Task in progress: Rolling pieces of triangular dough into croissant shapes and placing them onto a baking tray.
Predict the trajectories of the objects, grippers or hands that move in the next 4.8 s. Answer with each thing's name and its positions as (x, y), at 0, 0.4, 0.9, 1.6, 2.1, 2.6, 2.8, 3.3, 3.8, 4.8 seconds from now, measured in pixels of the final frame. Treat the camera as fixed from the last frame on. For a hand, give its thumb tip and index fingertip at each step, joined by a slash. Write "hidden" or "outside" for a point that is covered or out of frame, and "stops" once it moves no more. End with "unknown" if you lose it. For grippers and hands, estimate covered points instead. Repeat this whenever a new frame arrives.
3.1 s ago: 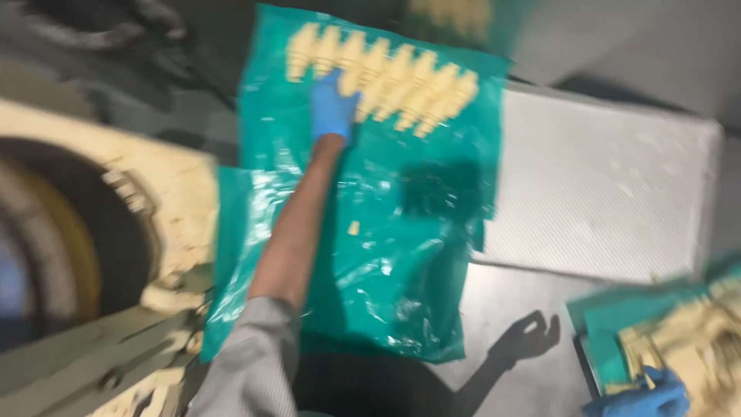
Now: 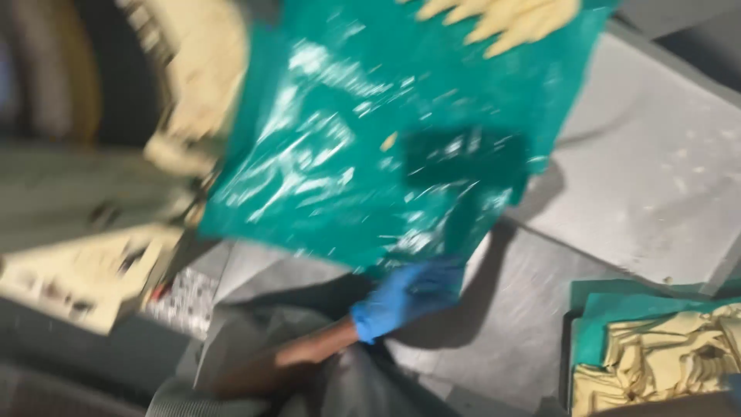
triangular dough piece: hidden (338, 356) (288, 369) (290, 335) (286, 337) (282, 326) (273, 320) (268, 309) (271, 311) (303, 302)
left hand: (433, 284)/(452, 263) (324, 348)/(341, 330) (279, 391)/(291, 368) (306, 358)/(314, 348) (320, 391)/(308, 370) (352, 377)/(313, 342) (353, 379)/(315, 340) (353, 376)/(315, 337) (344, 362)/(317, 336) (340, 379)/(324, 352)
right hand: (726, 329)/(718, 316) (352, 363)/(350, 357) (321, 363)/(309, 358) (265, 335)/(261, 328) (267, 317)/(263, 312) (245, 305)/(243, 306) (223, 283)/(223, 286) (212, 250)/(214, 249) (233, 257)/(228, 240) (326, 385)/(323, 351)

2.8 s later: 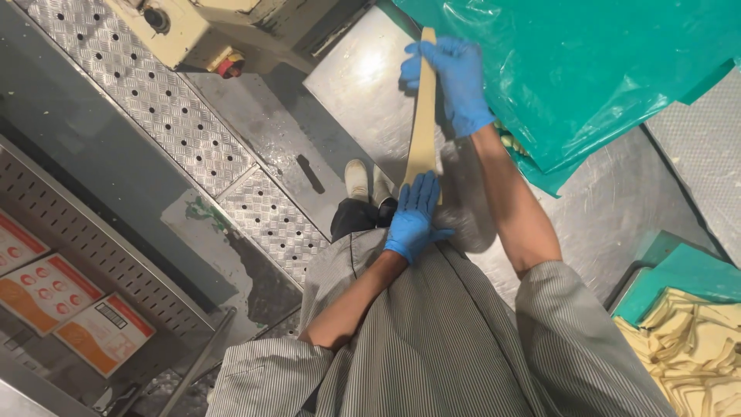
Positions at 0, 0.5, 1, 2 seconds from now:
triangular dough piece: (423, 130) (425, 114) (426, 119) (434, 134)
left hand: (453, 234)/(434, 178) (456, 231)/(436, 176) (447, 215)/(440, 175) (426, 230)/(429, 197)
right hand: (420, 44)/(410, 50) outside (459, 11)/outside (423, 228)/(439, 193)

